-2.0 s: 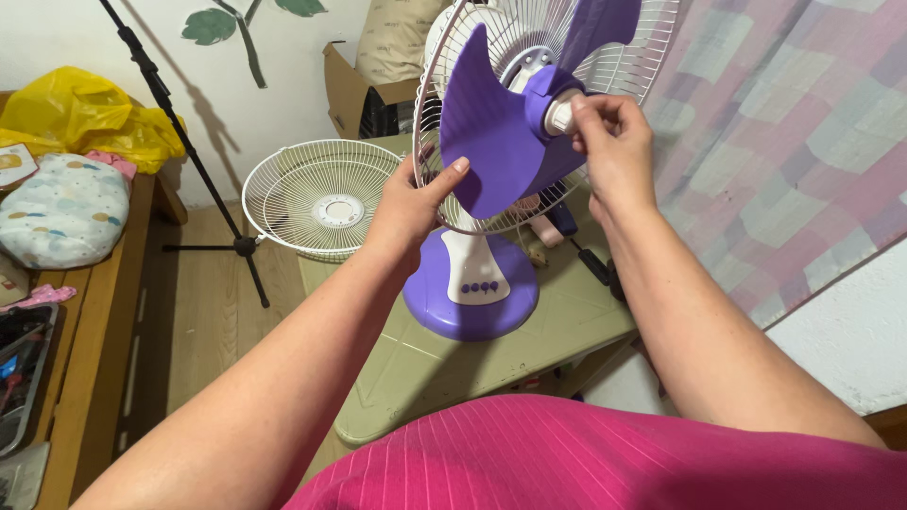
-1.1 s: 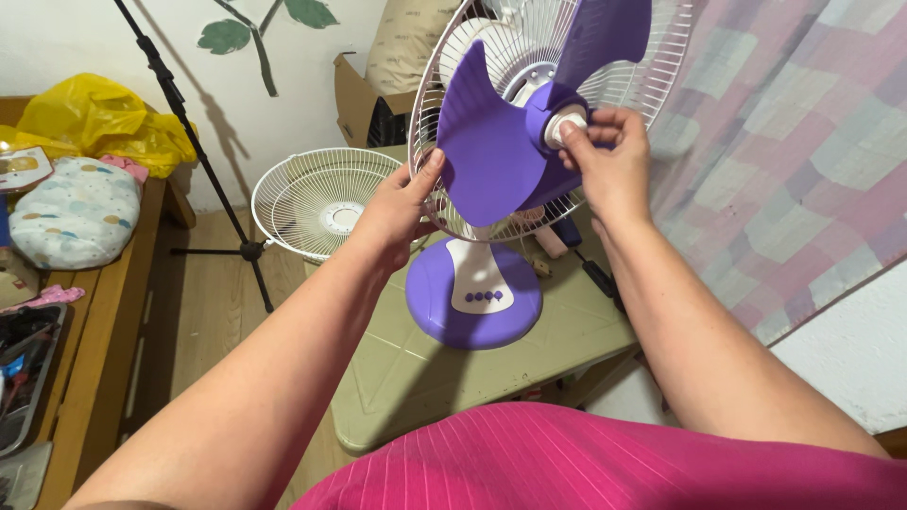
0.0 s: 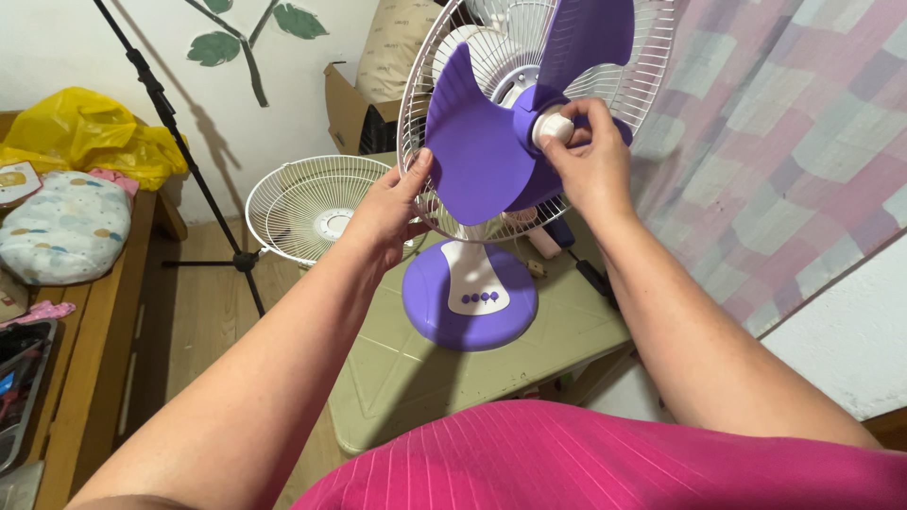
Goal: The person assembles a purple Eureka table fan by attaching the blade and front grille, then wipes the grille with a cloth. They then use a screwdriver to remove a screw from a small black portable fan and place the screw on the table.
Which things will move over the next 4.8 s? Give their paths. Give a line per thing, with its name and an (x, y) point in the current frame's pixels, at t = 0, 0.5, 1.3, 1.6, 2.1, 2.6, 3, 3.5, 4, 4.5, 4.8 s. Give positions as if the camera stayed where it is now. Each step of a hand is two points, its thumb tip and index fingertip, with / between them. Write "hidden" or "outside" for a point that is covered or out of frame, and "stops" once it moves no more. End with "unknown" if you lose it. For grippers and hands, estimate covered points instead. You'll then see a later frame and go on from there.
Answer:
right hand: (544, 140)/(564, 115) (545, 137)/(572, 114) (579, 112)/(575, 130) (571, 116)/(561, 142) (560, 121)/(571, 136) (559, 124)/(577, 128) (561, 116)/(571, 119) (549, 136)/(570, 119) (547, 130)/(571, 131) (560, 112)/(574, 126) (543, 137)/(570, 117)

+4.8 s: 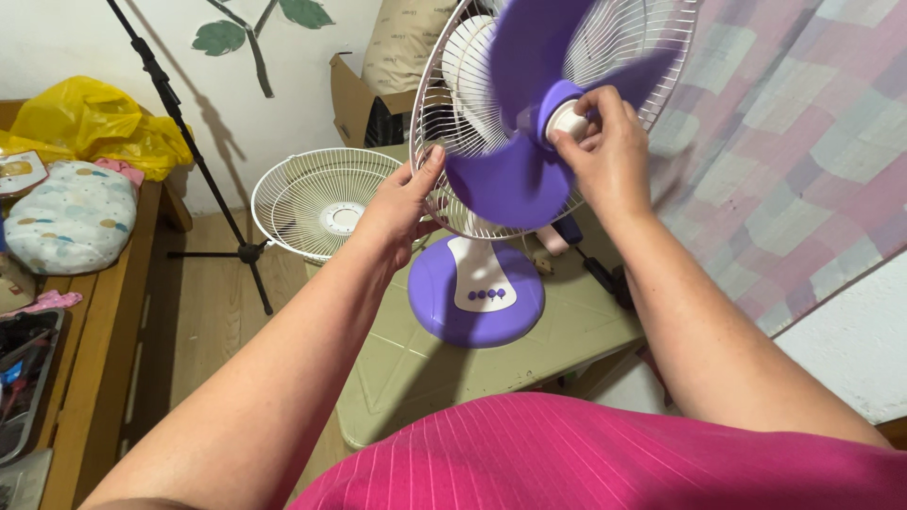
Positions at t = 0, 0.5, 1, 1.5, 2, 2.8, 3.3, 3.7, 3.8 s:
left hand: (440, 150)/(450, 159) (441, 153)/(404, 116) (490, 191)/(429, 144) (507, 95)/(509, 122) (504, 80)/(508, 108) (508, 72)/(509, 107) (500, 75)/(502, 105) stops
right hand: (554, 133)/(582, 112) (567, 116)/(576, 138) (575, 111)/(566, 149) (568, 111)/(556, 152) (554, 119)/(560, 147) (581, 94)/(552, 154) (565, 105)/(559, 149) stops

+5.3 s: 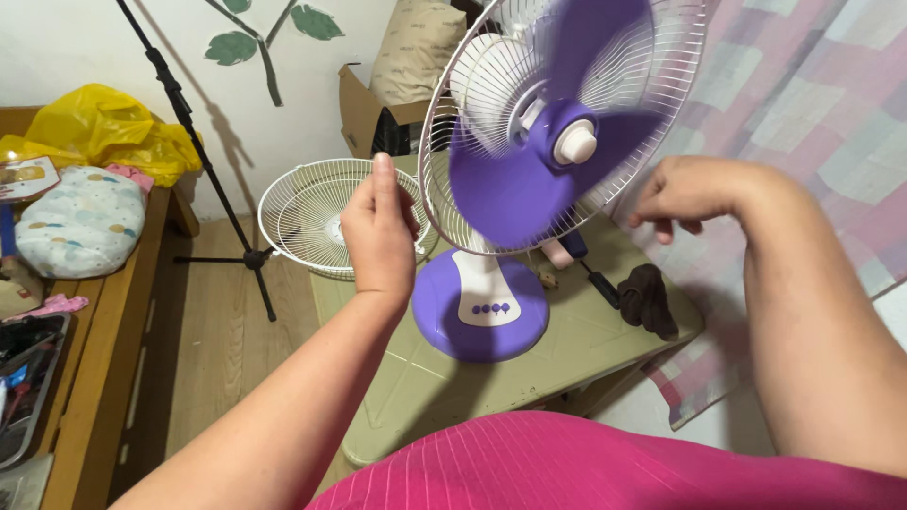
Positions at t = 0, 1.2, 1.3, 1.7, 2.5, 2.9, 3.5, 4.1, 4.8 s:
purple table fan: (480, 261) (488, 269) (493, 268) (517, 267) (517, 277) (520, 270) (520, 253) (479, 257) (479, 257)
left hand: (382, 160)/(406, 208) (412, 164)/(426, 166) (412, 165)/(420, 161) (409, 169)/(428, 178) (391, 190)/(406, 184) (390, 190)/(406, 181) (370, 153)/(399, 151) (377, 192)/(386, 199) (381, 286)/(368, 273)
right hand: (643, 205)/(643, 215) (623, 232)/(601, 218) (625, 226)/(605, 211) (664, 150)/(647, 138) (797, 120)/(733, 134) (701, 136)/(666, 145) (689, 156)/(653, 154) (641, 228)/(634, 227) (552, 286)/(540, 285)

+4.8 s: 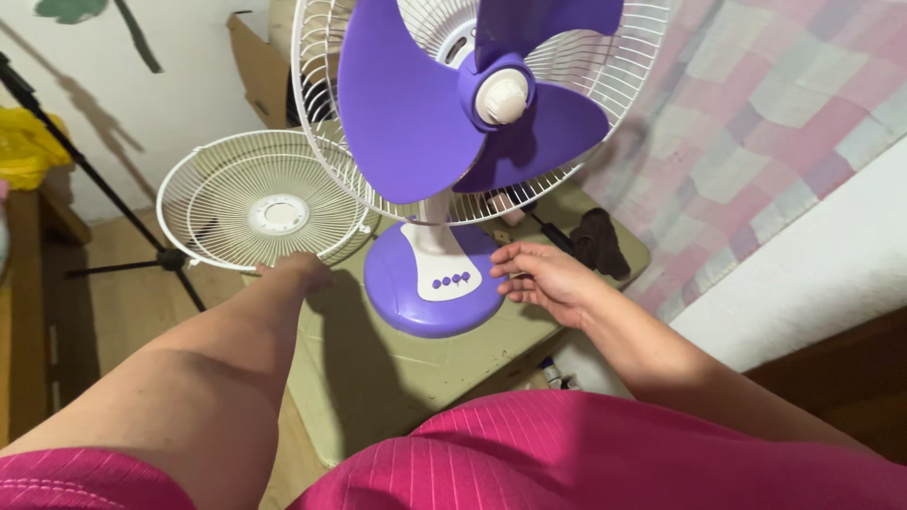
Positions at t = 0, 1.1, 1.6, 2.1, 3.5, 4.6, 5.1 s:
white Eureka front grille: (269, 203) (247, 226) (192, 296) (271, 266) (437, 146) (510, 176) (539, 134)
left hand: (330, 281)/(313, 269) (229, 168)/(220, 179) outside outside/(29, 171) (99, 63)/(187, 85) (222, 35)/(276, 71) outside
right hand: (508, 262)/(496, 262) (458, 265)/(445, 267) (394, 239)/(385, 245) (447, 133)/(421, 155) (699, 21)/(583, 39) (706, 64)/(664, 33) (700, 13)/(676, 15)

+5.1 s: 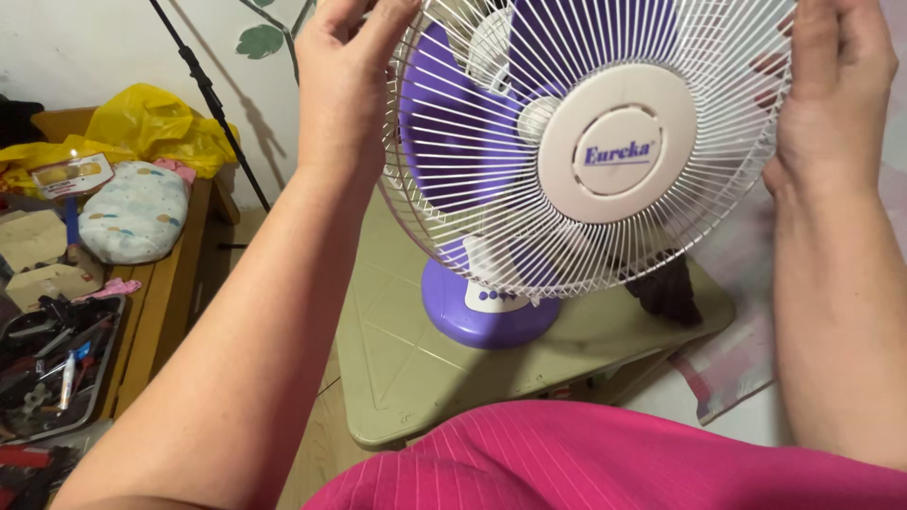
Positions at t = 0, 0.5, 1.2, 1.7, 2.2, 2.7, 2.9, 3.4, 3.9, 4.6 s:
purple table fan: (493, 255) (493, 255) (493, 255) (493, 255) (493, 255) (493, 255) (493, 255) (493, 255) (489, 274) (494, 274)
white Eureka front grille: (602, 125) (581, 124) (575, 132) (571, 132) (572, 132) (574, 129) (574, 131) (570, 119) (574, 114) (582, 118)
left hand: outside (395, 4)/outside (389, 14)/outside (395, 17)/outside (407, 23)/outside (397, 49)/(383, 15) (398, 53)/(378, 23) (356, 124)/(358, 118) (375, 143)/(402, 147) (371, 144)/(400, 149)
right hand: (815, 4)/(790, 8) (773, 9)/(747, 29) (770, 18)/(746, 15) (749, 52)/(762, 16) (749, 53)/(765, 17) (757, 52)/(770, 16) (755, 50)/(770, 18) (769, 60)/(778, 37) (757, 115)/(749, 108) (736, 129)/(720, 133)

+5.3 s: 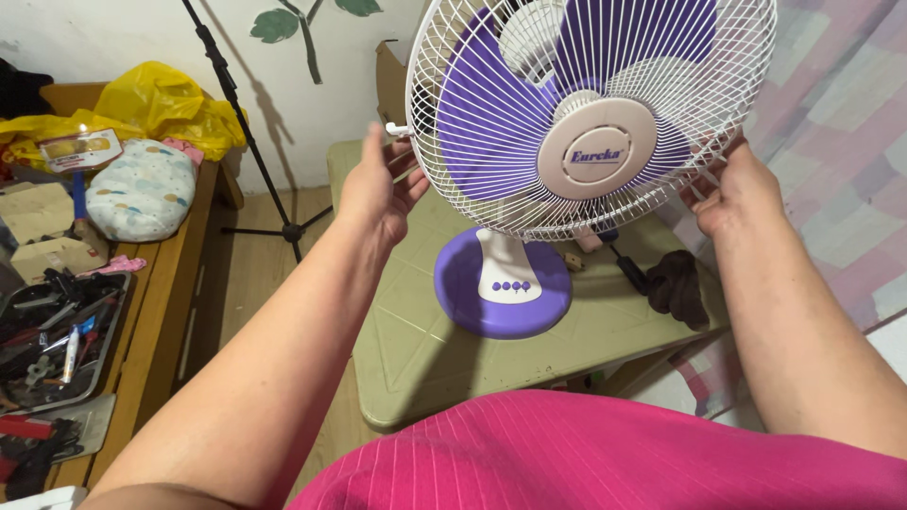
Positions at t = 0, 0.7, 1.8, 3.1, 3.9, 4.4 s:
left hand: (373, 124)/(409, 143) (391, 129)/(416, 132) (386, 127)/(412, 133) (411, 45)/(436, 72) (379, 102)/(407, 118) (402, 134)/(446, 142)
right hand: (730, 119)/(708, 131) (549, 239)/(520, 253) (588, 217)/(534, 232) (599, 216)/(540, 230) (626, 219)/(574, 231) (749, 107)/(678, 107)

